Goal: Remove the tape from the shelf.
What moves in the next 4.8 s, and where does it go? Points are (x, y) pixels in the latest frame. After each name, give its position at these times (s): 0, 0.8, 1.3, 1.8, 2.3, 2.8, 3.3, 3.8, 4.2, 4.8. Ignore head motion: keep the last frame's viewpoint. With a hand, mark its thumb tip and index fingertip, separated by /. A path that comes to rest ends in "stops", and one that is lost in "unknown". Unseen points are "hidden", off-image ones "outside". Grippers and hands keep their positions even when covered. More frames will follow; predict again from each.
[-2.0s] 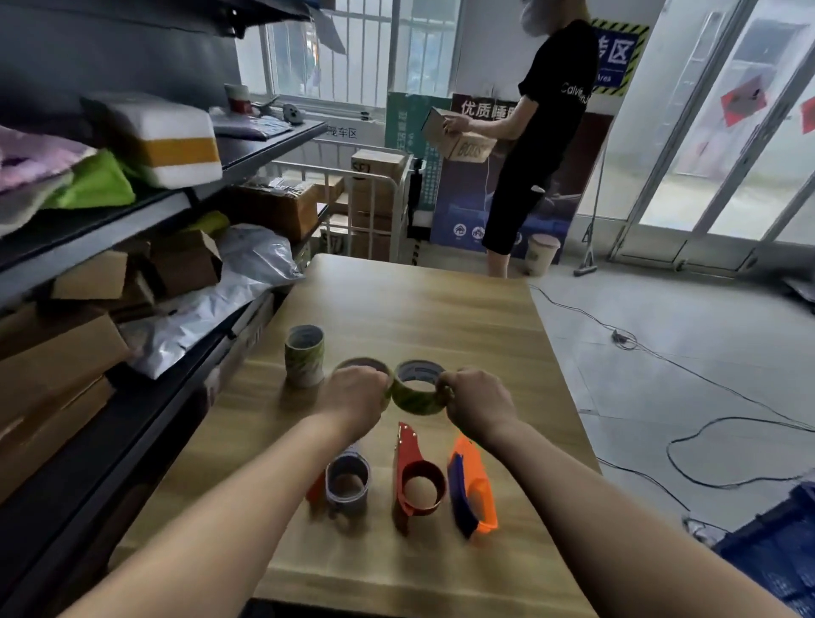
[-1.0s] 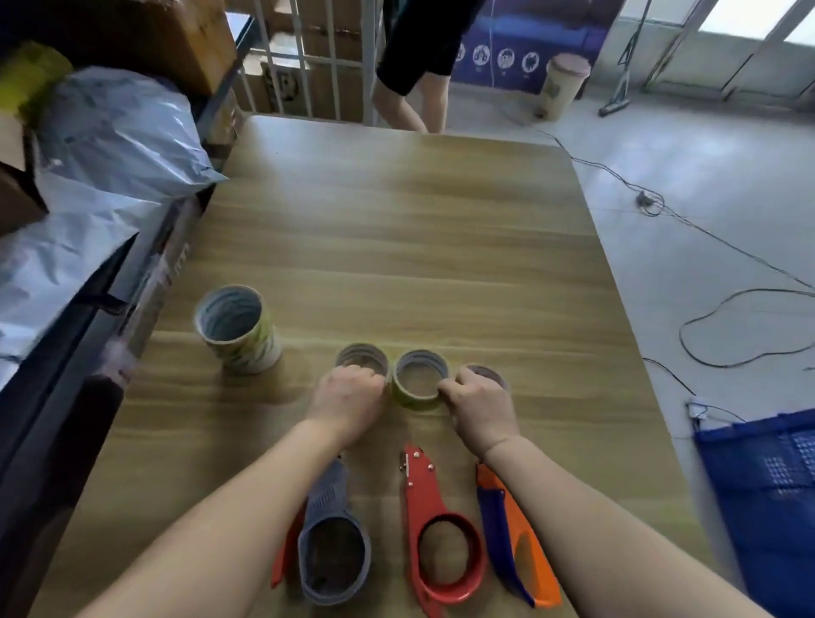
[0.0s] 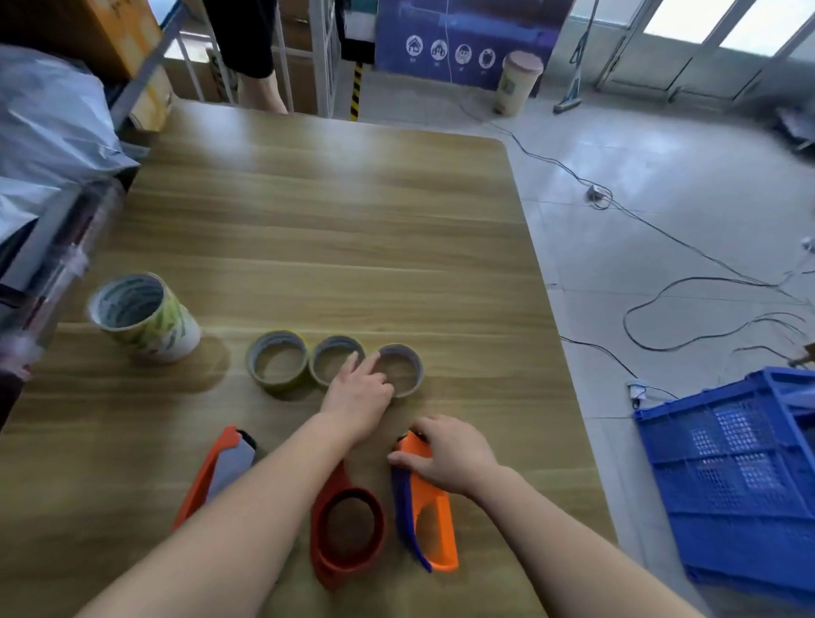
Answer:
thin yellow-green tape roll: (397, 371) (427, 427) (441, 421) (434, 444) (430, 422) (438, 379) (400, 367) (422, 385) (422, 366) (432, 383)
orange and blue tape dispenser: (424, 503) (488, 460) (480, 421) (465, 396) (456, 389) (452, 363) (465, 366) (464, 360) (473, 352) (478, 339)
left hand: (380, 391)/(386, 387) (443, 432)/(428, 431) (432, 424)/(419, 395) (415, 407)/(408, 412) (429, 376)/(432, 366) (456, 393)/(443, 333) (416, 393)/(397, 296) (412, 368)/(410, 333) (439, 394)/(403, 299) (422, 385)/(423, 296)
right hand: (389, 450)/(415, 436) (461, 468)/(497, 447) (474, 446)/(494, 425) (469, 408)/(465, 425) (460, 364)/(443, 399) (465, 360)/(433, 376) (446, 379)/(434, 363) (434, 369)/(427, 361) (429, 374)/(431, 353) (459, 364)/(406, 326)

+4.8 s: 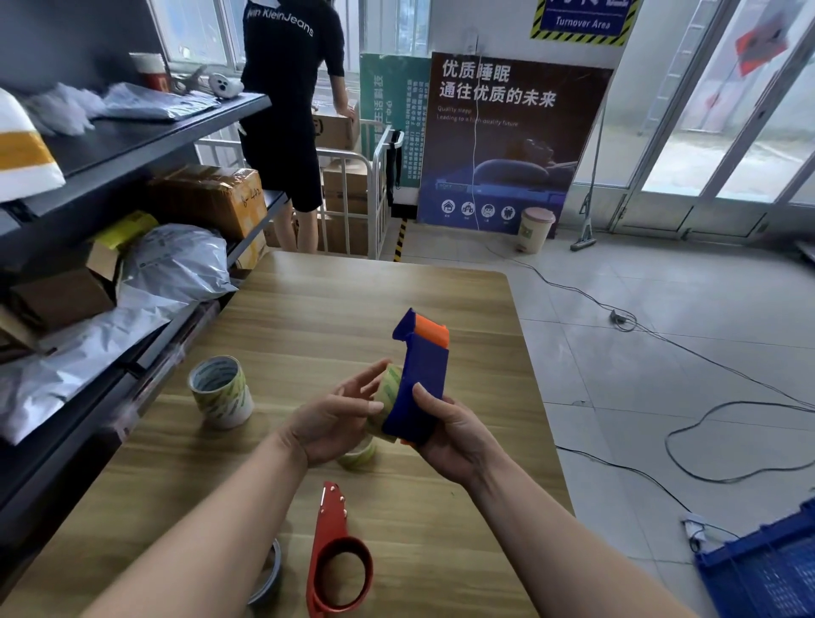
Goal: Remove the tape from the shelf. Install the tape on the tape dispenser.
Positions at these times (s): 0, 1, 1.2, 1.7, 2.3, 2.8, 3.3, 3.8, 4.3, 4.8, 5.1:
thin yellow-green tape roll: (388, 401) (372, 406) (377, 406) (386, 393) (396, 378) (396, 381) (396, 384) (393, 413) (410, 420) (398, 407) (390, 395)
orange and blue tape dispenser: (419, 378) (402, 390) (411, 386) (412, 388) (394, 407) (405, 402) (400, 415) (433, 402) (456, 397) (450, 395) (443, 389)
left hand: (387, 409)/(403, 365) (388, 373)/(398, 379) (393, 365)/(399, 371) (396, 392)/(408, 374) (398, 368)/(393, 371) (400, 366)/(401, 373) (378, 323)/(383, 331) (366, 331)/(380, 338) (413, 397)/(422, 398) (398, 387)/(403, 392) (386, 376)/(391, 384)
right hand: (407, 393)/(391, 385) (378, 429)/(373, 400) (376, 402)/(374, 397) (377, 433)/(373, 397) (376, 454)/(372, 424) (381, 451)/(380, 418) (390, 455)/(383, 418) (398, 452)/(391, 424) (452, 405)/(416, 404) (467, 364)/(421, 384) (482, 349)/(420, 371)

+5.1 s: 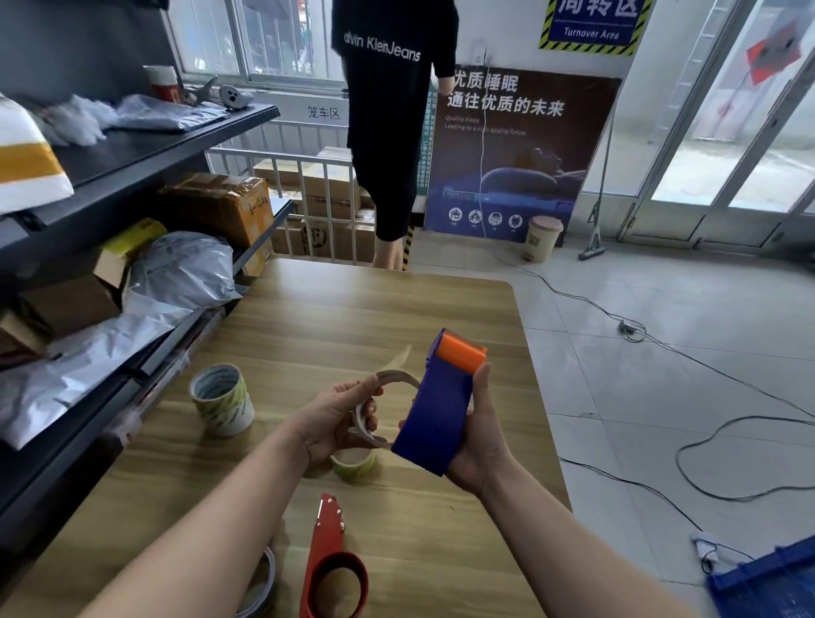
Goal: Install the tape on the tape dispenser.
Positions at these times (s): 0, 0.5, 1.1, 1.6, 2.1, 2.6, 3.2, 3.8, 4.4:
thin yellow-green tape roll: (386, 409) (360, 385) (394, 402) (409, 406) (400, 416) (411, 400) (425, 381) (427, 375) (415, 376)
orange and blue tape dispenser: (441, 403) (447, 395) (439, 403) (452, 404) (434, 403) (416, 421) (407, 413) (404, 406) (396, 406)
left hand: (382, 390)/(388, 397) (353, 353)/(343, 366) (388, 388)/(394, 382) (430, 417)/(412, 370) (414, 373)/(418, 389) (394, 390)/(401, 391) (390, 356)/(399, 356) (388, 361)/(399, 364) (379, 360)/(383, 363)
right hand: (481, 363)/(418, 384) (499, 363)/(431, 376) (478, 369)/(419, 392) (478, 366)/(422, 395) (416, 422)/(396, 403) (388, 457)/(381, 439) (383, 447)/(401, 399) (381, 435)/(400, 398) (370, 444)/(396, 420)

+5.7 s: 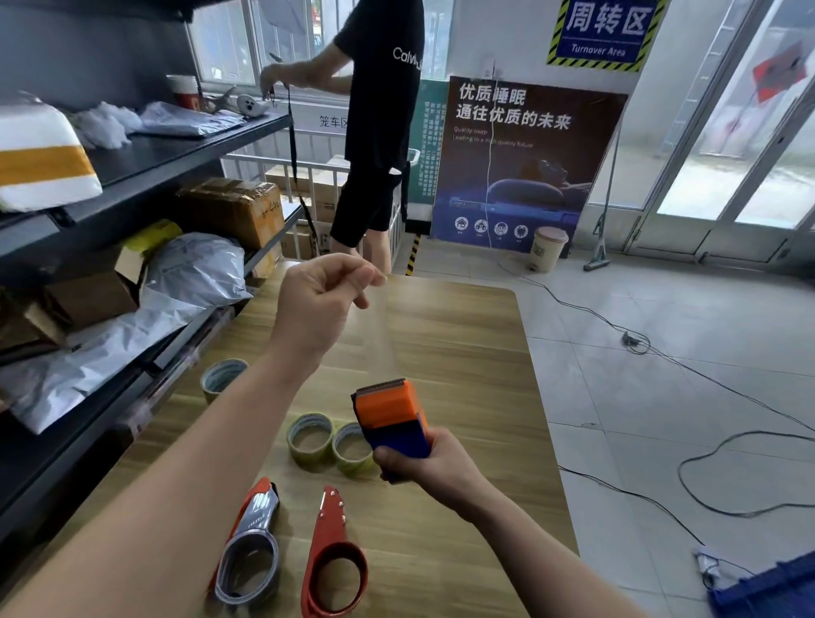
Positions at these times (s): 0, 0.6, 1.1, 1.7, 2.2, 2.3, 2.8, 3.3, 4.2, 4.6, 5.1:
orange and blue tape dispenser: (393, 422) (405, 433) (390, 446) (411, 425) (421, 405) (422, 405) (430, 404) (433, 418) (487, 577) (455, 607) outside
left hand: (369, 270)/(379, 273) (370, 278)/(381, 284) (341, 271)/(353, 278) (394, 353)/(405, 348) (415, 444)/(432, 420) (414, 458)/(430, 424) (402, 464)/(422, 429) (424, 470)/(422, 435) (456, 606)/(457, 600) outside outside
right hand: (371, 457)/(383, 452) (384, 448)/(395, 457) (371, 472)/(378, 471) (391, 423)/(397, 443) (427, 392)/(392, 405) (424, 380)/(390, 398) (417, 407)/(408, 411) (461, 389)/(416, 408) (438, 597)/outside outside/(507, 589) outside

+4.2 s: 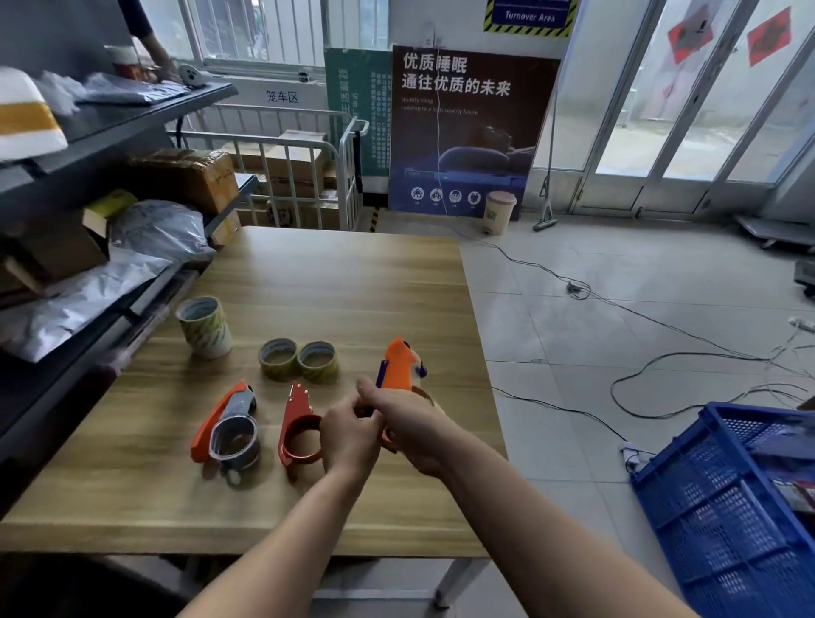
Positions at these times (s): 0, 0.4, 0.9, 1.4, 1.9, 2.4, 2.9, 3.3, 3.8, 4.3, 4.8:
thin yellow-green tape roll: (427, 405) (404, 447) (397, 480) (400, 504) (401, 499) (411, 466) (412, 461) (409, 448) (414, 442) (416, 447) (422, 458)
orange and blue tape dispenser: (399, 380) (388, 426) (388, 467) (392, 492) (394, 485) (393, 456) (383, 458) (380, 443) (388, 436) (398, 439) (405, 451)
left hand: (382, 408)/(383, 406) (373, 450)/(372, 443) (369, 490)/(376, 483) (368, 505)/(374, 511) (376, 493)/(373, 500) (359, 441)/(363, 432) (374, 415)/(371, 408) (343, 398)/(343, 401) (382, 431)/(380, 424) (388, 452)/(389, 440) (387, 474)/(394, 465)
right hand: (360, 379)/(350, 408) (426, 421)/(422, 406) (405, 474)/(402, 469) (406, 501)/(402, 496) (399, 491)/(401, 483) (402, 452)/(395, 451) (380, 455)/(380, 447) (384, 441)/(381, 435) (390, 438)/(387, 438) (409, 446)/(405, 444) (417, 457)/(409, 458)

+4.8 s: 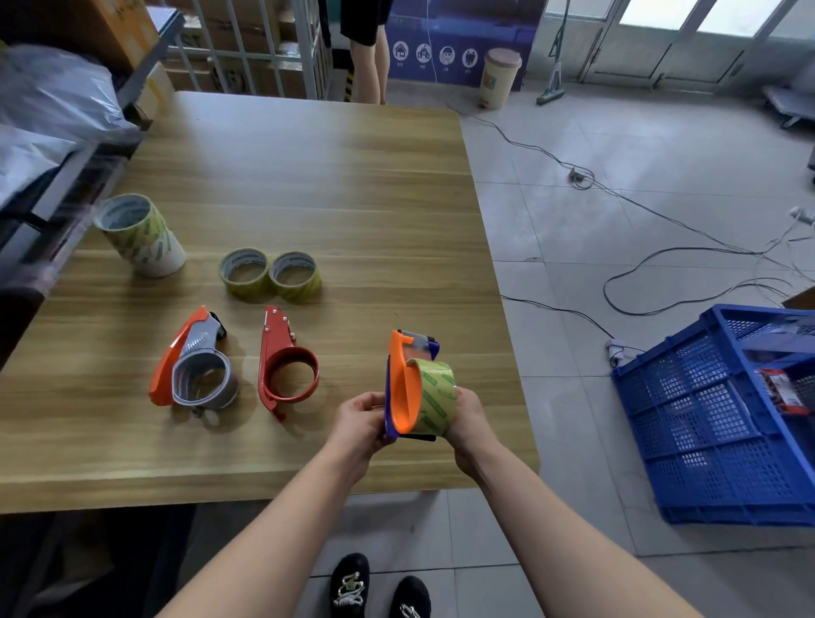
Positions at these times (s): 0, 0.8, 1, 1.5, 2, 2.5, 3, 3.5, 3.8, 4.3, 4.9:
thin yellow-green tape roll: (432, 398) (418, 441) (415, 451) (407, 455) (406, 461) (401, 456) (406, 454) (429, 478) stops
orange and blue tape dispenser: (409, 384) (405, 432) (404, 442) (399, 441) (398, 441) (400, 440) (401, 446) (396, 428) stops
red tape dispenser: (285, 362) (285, 362) (285, 362) (285, 362) (285, 362) (285, 362) (285, 362) (285, 362) (281, 355) (307, 327) (330, 269)
left hand: (391, 413)/(398, 404) (394, 464)/(393, 466) (391, 466)/(390, 473) (382, 458)/(377, 463) (383, 459)/(379, 458) (389, 475)/(402, 423) (323, 427)/(338, 402) (258, 387)/(259, 352) (249, 366)/(266, 343) (287, 319)/(277, 304) (317, 287)/(328, 276)
right hand: (426, 397)/(419, 401) (416, 453)/(417, 439) (417, 462)/(414, 454) (417, 455)/(423, 450) (424, 467)/(421, 466) (410, 448)/(407, 435) (404, 400)/(399, 388) (269, 390)/(286, 372) (261, 357)/(275, 369) (311, 317)/(314, 321) (321, 260)/(320, 278)

